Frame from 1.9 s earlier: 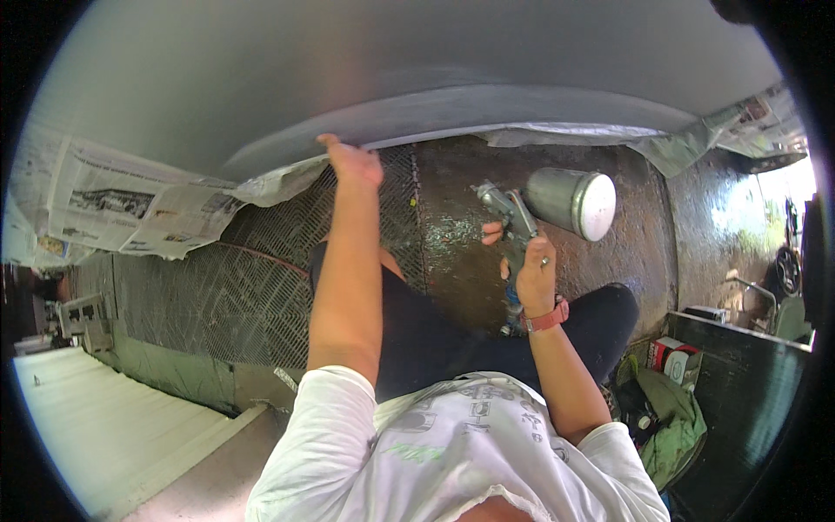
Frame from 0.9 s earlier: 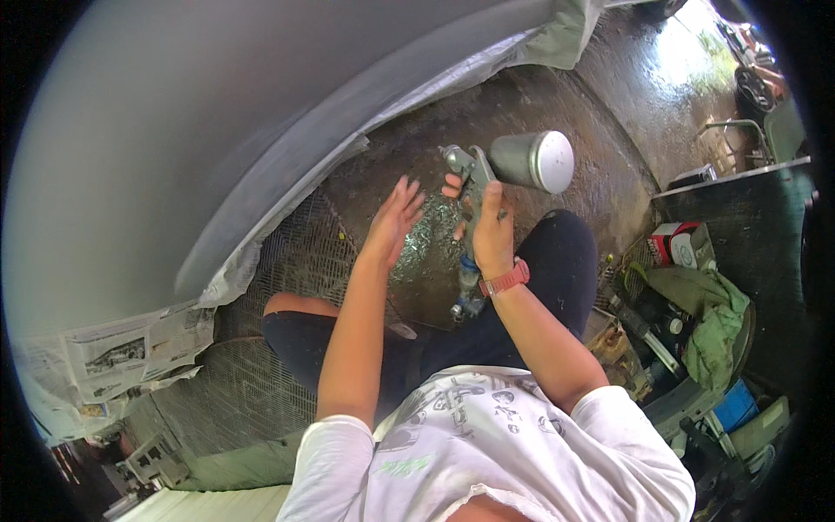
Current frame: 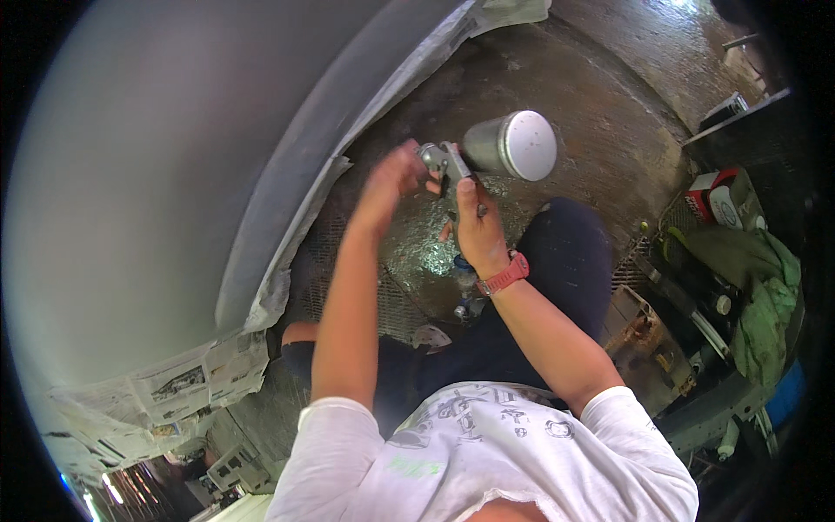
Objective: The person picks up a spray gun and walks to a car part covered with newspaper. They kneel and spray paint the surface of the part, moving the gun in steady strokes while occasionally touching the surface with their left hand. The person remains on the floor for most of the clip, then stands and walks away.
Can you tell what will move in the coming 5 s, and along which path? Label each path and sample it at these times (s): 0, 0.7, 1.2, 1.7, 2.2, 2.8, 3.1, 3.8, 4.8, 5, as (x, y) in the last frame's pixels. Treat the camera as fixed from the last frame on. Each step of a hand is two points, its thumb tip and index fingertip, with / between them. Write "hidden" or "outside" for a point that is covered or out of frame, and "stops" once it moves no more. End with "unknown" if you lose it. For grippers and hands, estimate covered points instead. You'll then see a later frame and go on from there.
silver spray gun with paint cup: (461, 167) (467, 168) (475, 168) (479, 169) (437, 199) (467, 168) (457, 176) (429, 160) (533, 53) (462, 124)
left hand: (396, 150)/(414, 147) (458, 244)/(470, 243) (469, 241)/(481, 241) (471, 242)/(484, 240) (455, 267)/(468, 259) (476, 247)/(487, 246) (473, 252)/(486, 249) (383, 329)/(372, 309) (360, 325)/(344, 315) (363, 322)/(345, 312)
right hand: (466, 174)/(451, 150) (470, 166)/(452, 174) (480, 162)/(460, 177) (485, 169)/(462, 174) (431, 210)/(410, 216) (461, 172)/(437, 195) (452, 187)/(429, 205) (440, 156)/(412, 157) (549, 46)/(516, 64) (474, 119)/(447, 129)

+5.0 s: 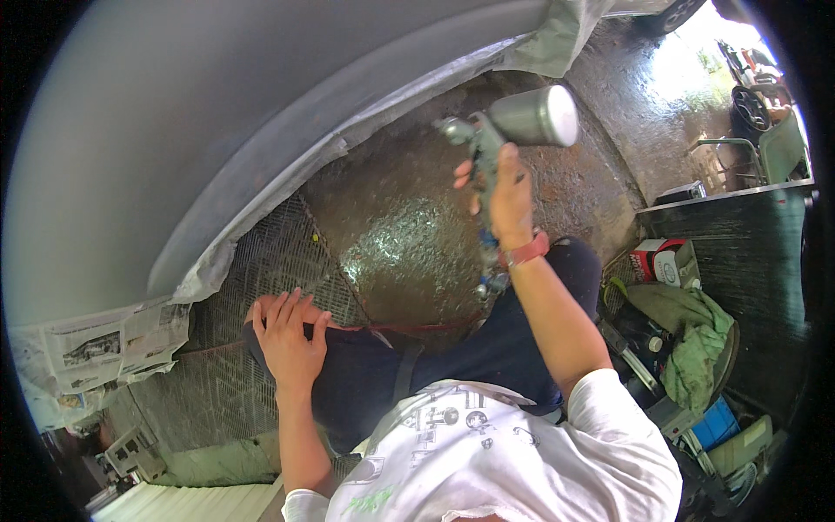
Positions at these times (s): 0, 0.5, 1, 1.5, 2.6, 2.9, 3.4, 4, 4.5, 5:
silver spray gun with paint cup: (491, 144) (446, 172) (559, 114) (355, 223) (240, 266) (353, 209) (527, 145) (249, 253) (322, 190) (495, 148)
left hand: (325, 313)/(306, 300) (324, 315)/(307, 301) (323, 318)/(305, 303) (332, 313)/(313, 297) (308, 339)/(301, 335) (317, 322)/(308, 319) (327, 313)/(317, 307) (324, 314)/(314, 307) (324, 311)/(316, 305) (355, 300)/(351, 284)
right hand: (507, 144)/(470, 144) (461, 175)/(433, 179) (568, 113)/(532, 114) (348, 254)/(343, 225) (240, 288)/(240, 270) (356, 213)/(343, 213) (537, 143)/(506, 134) (249, 276)/(245, 247) (326, 195)/(314, 190) (516, 149)/(475, 131)

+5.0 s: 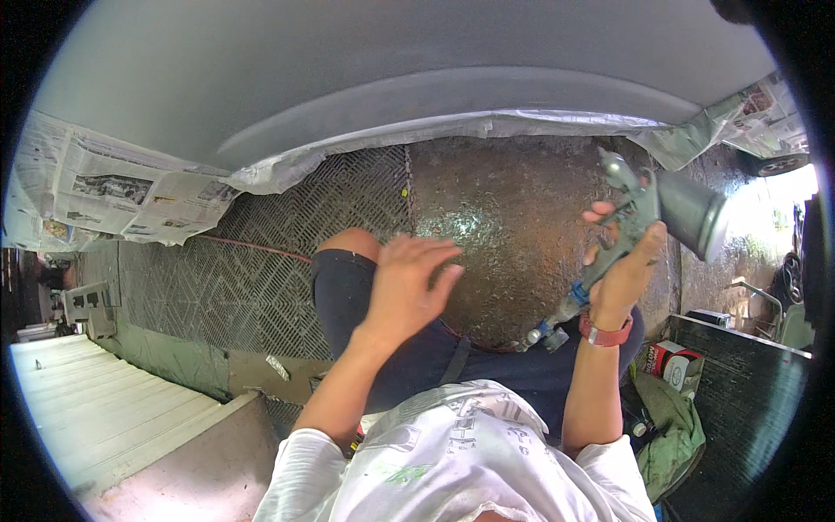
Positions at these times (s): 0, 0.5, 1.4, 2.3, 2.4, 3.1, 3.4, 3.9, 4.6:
silver spray gun with paint cup: (643, 211) (463, 172) (629, 207) (601, 169) (650, 202) (511, 188) (640, 185) (630, 190) (533, 164)
left hand: (455, 271)/(457, 254) (467, 273)/(469, 273) (406, 266)/(399, 232) (405, 257)/(392, 236) (406, 258)/(391, 236) (402, 253)/(391, 233) (395, 254)/(384, 235) (398, 253)/(387, 235) (410, 254)/(396, 234)
right hand: (662, 222)/(630, 189) (474, 188)/(451, 153) (641, 217)/(601, 192) (617, 186)/(569, 168) (665, 218)/(637, 189) (522, 209)/(497, 176) (654, 200)/(617, 179) (640, 205)/(600, 185) (538, 187)/(504, 168)

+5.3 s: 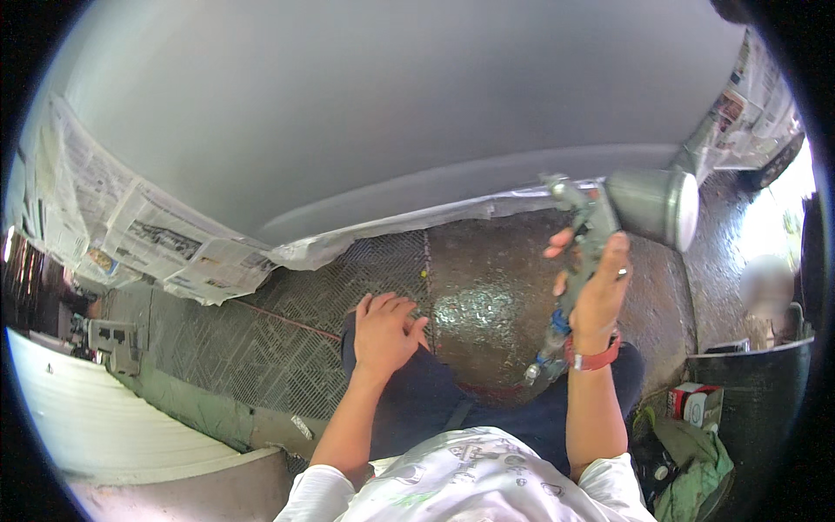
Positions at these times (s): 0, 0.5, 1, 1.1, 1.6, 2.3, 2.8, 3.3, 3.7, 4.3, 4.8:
silver spray gun with paint cup: (601, 219) (557, 264) (626, 235) (649, 232) (699, 234) (555, 258) (612, 255) (430, 278) (381, 271) (347, 271) (483, 277)
left hand: (424, 321)/(413, 305) (421, 319)/(412, 305) (409, 322)/(400, 308) (407, 322)/(397, 308) (403, 323)/(391, 309) (409, 321)/(399, 307) (413, 323)/(403, 307) (404, 327)/(395, 313) (375, 336)/(370, 327) (363, 342)/(360, 334) (376, 338)/(375, 329)
right hand: (623, 233)/(578, 218) (566, 279)/(537, 267) (635, 244)/(604, 239) (661, 239)/(630, 234) (710, 234)/(686, 226) (573, 259)/(543, 258) (610, 263)/(590, 263) (422, 296)/(423, 270) (374, 286)/(376, 267) (344, 288)/(344, 268) (486, 286)/(468, 281)

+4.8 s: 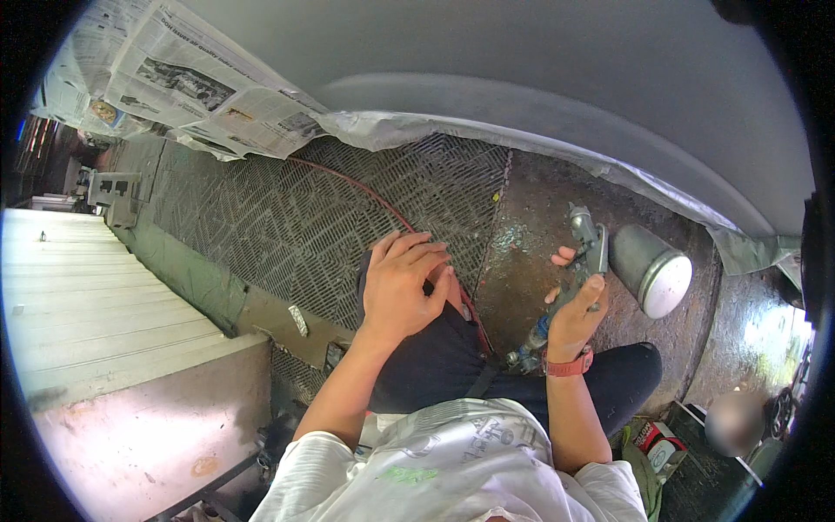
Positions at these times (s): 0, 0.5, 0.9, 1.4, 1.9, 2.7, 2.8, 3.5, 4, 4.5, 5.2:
silver spray gun with paint cup: (596, 254) (425, 157) (432, 143) (619, 252) (430, 143) (655, 301) (645, 295) (687, 283) (604, 249) (560, 222) (687, 308)
left hand: (445, 270)/(445, 257) (424, 272)/(424, 257) (418, 272)/(420, 258) (446, 273)/(448, 260) (430, 272)/(432, 256) (460, 273)/(461, 261) (460, 273)/(462, 261) (458, 259)/(461, 248) stops
right hand: (600, 270)/(573, 246) (414, 178)/(418, 155) (423, 162)/(423, 142) (630, 269)/(607, 233) (421, 164)/(420, 136) (670, 324)/(657, 279) (652, 316)/(638, 273) (696, 299)/(670, 269) (605, 268)/(584, 244) (559, 236)/(545, 214) (694, 318)/(677, 292)

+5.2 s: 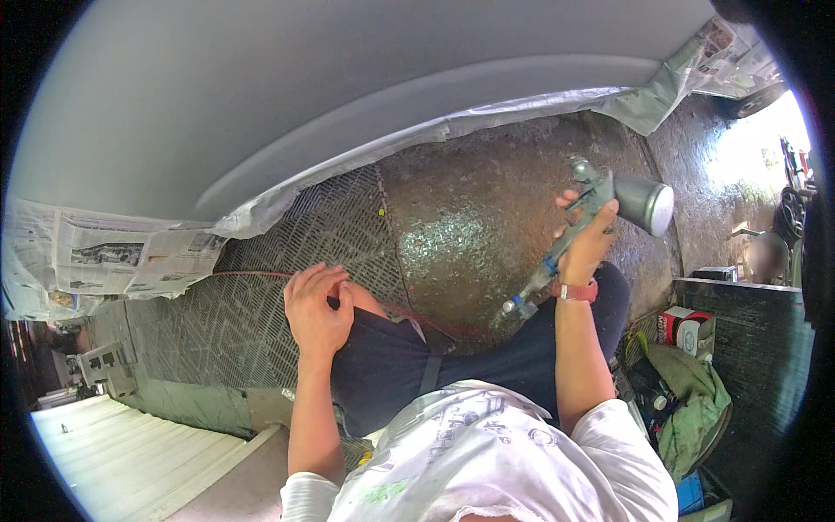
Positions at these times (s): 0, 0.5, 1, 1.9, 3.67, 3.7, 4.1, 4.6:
silver spray gun with paint cup: (599, 196) (407, 211) (525, 180) (676, 162) (533, 194) (547, 187) (662, 167) (667, 153)
left hand: (341, 286)/(342, 277) (340, 284)/(340, 277) (338, 284)/(338, 276) (333, 282)/(334, 274) (367, 276)/(367, 264) (366, 274)/(366, 264) stops
right hand: (611, 200)/(581, 188) (417, 216)/(396, 223) (535, 184)/(503, 189) (692, 164)/(664, 150) (539, 200)/(513, 199) (554, 194)/(526, 194) (677, 172)/(646, 164) (683, 158)/(648, 151)

